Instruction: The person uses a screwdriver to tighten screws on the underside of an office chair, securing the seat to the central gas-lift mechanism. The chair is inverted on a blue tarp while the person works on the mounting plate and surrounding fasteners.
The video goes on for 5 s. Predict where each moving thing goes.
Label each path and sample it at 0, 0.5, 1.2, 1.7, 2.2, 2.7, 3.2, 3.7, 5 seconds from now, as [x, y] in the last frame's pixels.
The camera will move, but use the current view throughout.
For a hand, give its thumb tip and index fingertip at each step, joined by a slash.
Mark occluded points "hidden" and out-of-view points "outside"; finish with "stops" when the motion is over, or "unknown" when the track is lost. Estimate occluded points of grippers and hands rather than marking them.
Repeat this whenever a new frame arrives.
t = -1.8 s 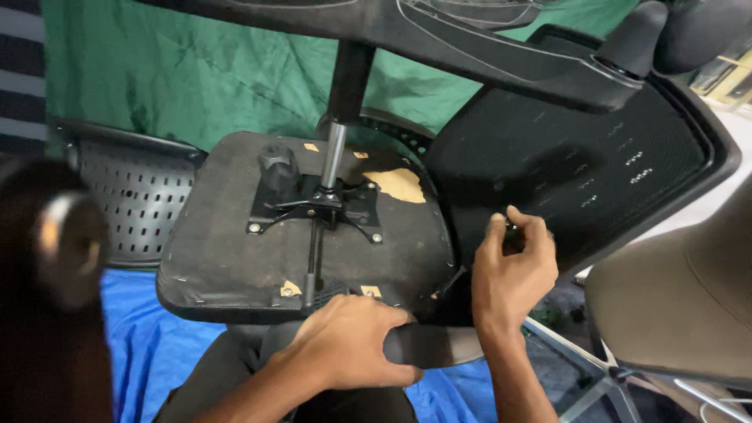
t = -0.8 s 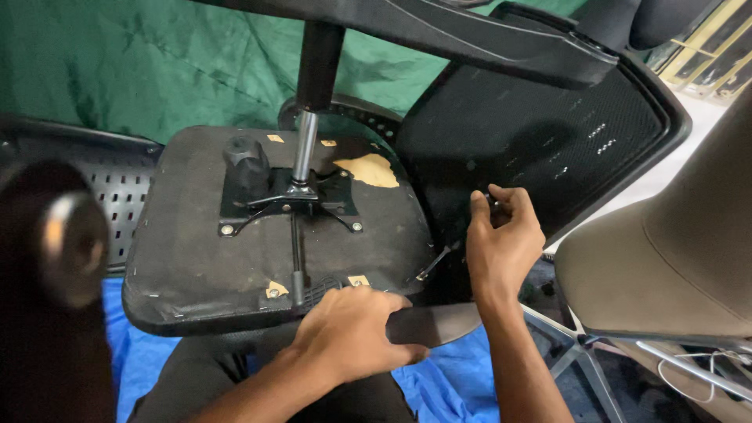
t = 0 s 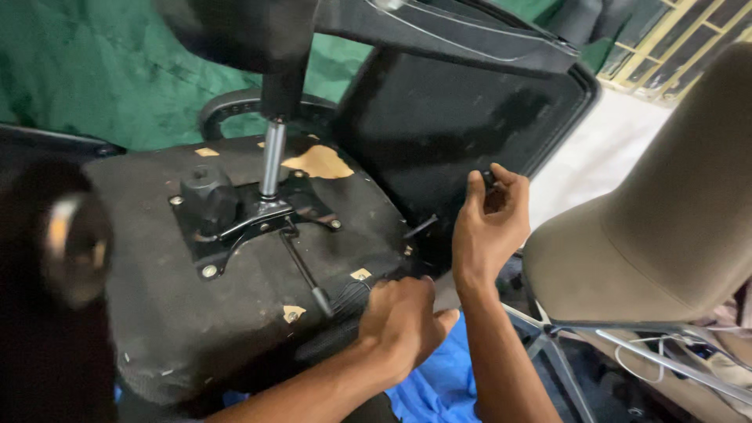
black office chair: [273, 197] [293, 203] [282, 200] [299, 200] [293, 201] [297, 207] [317, 210] [307, 212] [322, 216]
black-handled screwdriver: [472, 192] [465, 235] [451, 319] [481, 240] [470, 237] [470, 230] [489, 244] [481, 232] [493, 259]
left hand: [456, 314]/[426, 308] [370, 294]/[390, 296] [139, 253]/[131, 252] [187, 292]/[177, 316] [165, 316]/[146, 328] [134, 263]/[106, 252] [121, 226]/[97, 215] [129, 208]/[107, 195] [181, 171]/[162, 149]
right hand: [476, 174]/[490, 172] [523, 189]/[512, 193] [430, 273]/[454, 280] [452, 231]/[472, 227] [443, 221]/[479, 201] [449, 233]/[467, 217] [460, 247]/[484, 220] [456, 247]/[483, 218] [465, 266]/[501, 244]

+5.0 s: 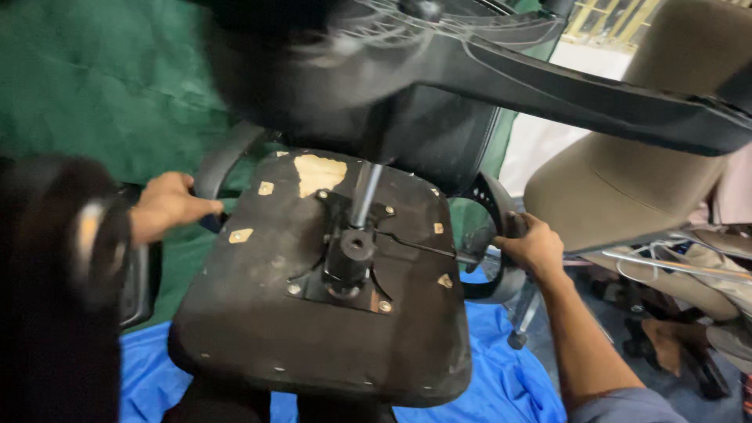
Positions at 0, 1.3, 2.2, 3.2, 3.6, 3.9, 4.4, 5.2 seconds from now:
black office chair: [358, 223] [359, 229] [366, 241] stops
black-handled screwdriver: [517, 230] [514, 243] [409, 244] [414, 270] [418, 271] [418, 274] [421, 274] [424, 276]
left hand: [219, 208]/[193, 191] [316, 190]/[288, 94] [375, 316]/[365, 294] [395, 320]/[392, 306] [396, 316]/[395, 303] [391, 318]/[389, 308] stops
right hand: [495, 241]/[519, 215] [496, 214]/[514, 209] [421, 212]/[416, 193] [414, 237]/[424, 223] [424, 229]/[440, 229] [424, 232]/[438, 238] [419, 235]/[439, 239] [446, 231]/[456, 221]

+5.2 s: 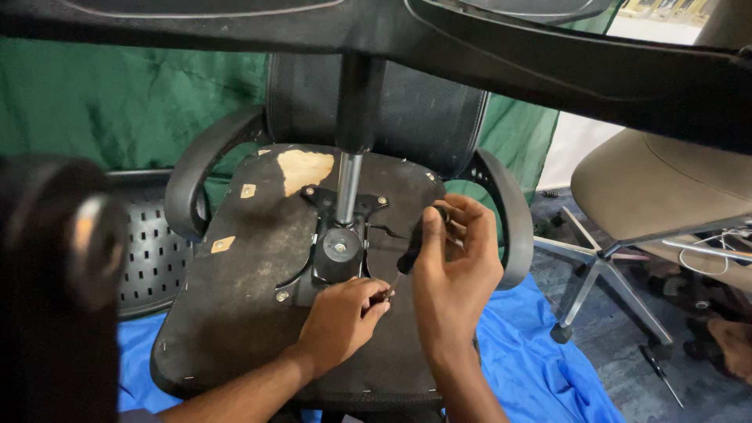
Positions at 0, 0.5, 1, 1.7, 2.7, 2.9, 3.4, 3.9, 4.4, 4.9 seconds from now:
left hand: [387, 307]/[387, 290] [387, 309]/[385, 294] [388, 310]/[387, 296] [386, 311]/[383, 294] [385, 311]/[386, 297] [386, 312]/[385, 295] [387, 313]/[386, 292] [384, 317]/[384, 301] [378, 319]/[383, 292] [378, 321]/[379, 303]
right hand: [432, 210]/[445, 200] [411, 212]/[427, 204] [424, 210]/[433, 206] [420, 206]/[433, 202] [419, 207]/[429, 214] [434, 211]/[431, 211] [427, 210]/[437, 208] [418, 220]/[433, 220] [418, 214]/[433, 225] [429, 215]/[443, 220]

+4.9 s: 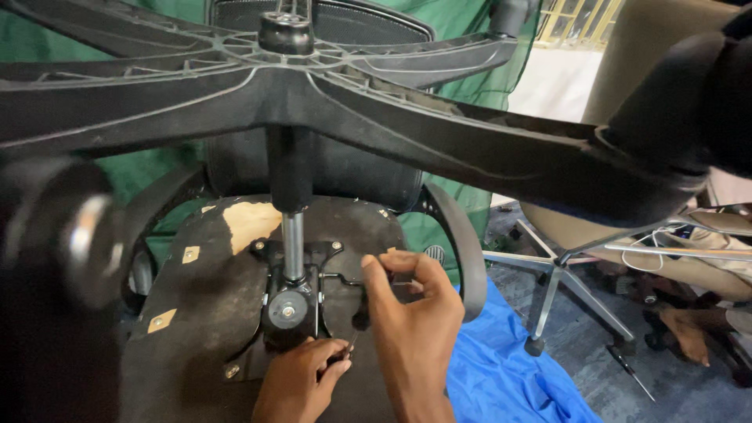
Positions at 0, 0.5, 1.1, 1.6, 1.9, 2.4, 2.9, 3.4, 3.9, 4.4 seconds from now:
left hand: [348, 365]/[347, 345] [351, 364]/[346, 341] [347, 359]/[353, 330] [351, 363]/[352, 339] [352, 362]/[352, 339] [350, 361]/[354, 343] [349, 359]/[353, 339] stops
right hand: [370, 261]/[384, 263] [361, 262]/[379, 262] [369, 260]/[387, 267] [389, 250]/[403, 255] [378, 265]/[387, 256] [353, 269]/[378, 274] [355, 268]/[376, 273] [360, 262]/[366, 255] [336, 272]/[355, 268] [361, 261]/[365, 248]

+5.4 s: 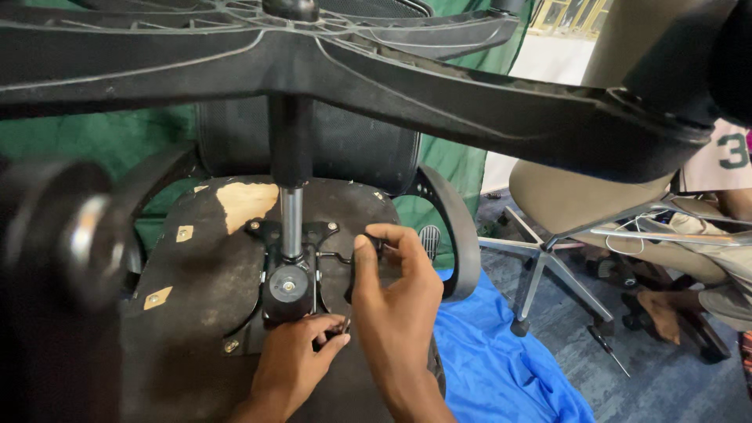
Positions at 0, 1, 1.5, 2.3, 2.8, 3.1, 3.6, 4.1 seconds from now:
right hand: [361, 242]/[373, 234] [358, 239]/[365, 230] [354, 242]/[365, 234] [353, 243]/[366, 234] [361, 237]/[371, 231] [369, 243]/[374, 229] [365, 242]/[374, 221] [342, 245]/[363, 243]

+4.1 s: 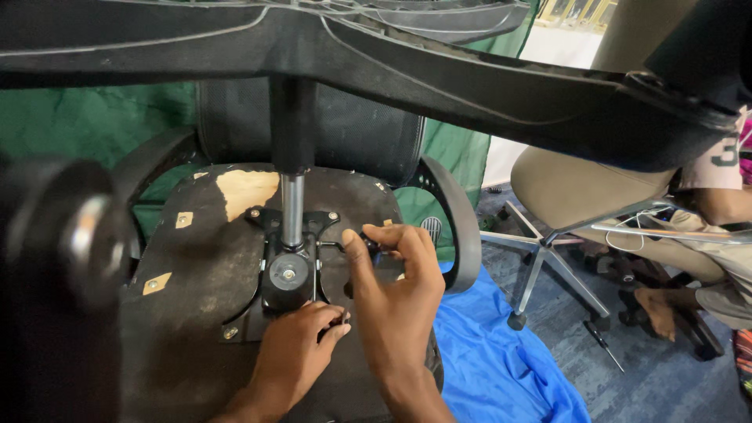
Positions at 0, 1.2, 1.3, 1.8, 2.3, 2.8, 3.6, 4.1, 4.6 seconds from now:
right hand: [348, 237]/[369, 236] [368, 230]/[376, 223] [377, 232]/[383, 225] [370, 234]/[376, 225] [359, 228]/[364, 214] [367, 227]/[379, 224] [373, 233]/[376, 225] [362, 231]/[368, 225] [369, 226]/[378, 214]

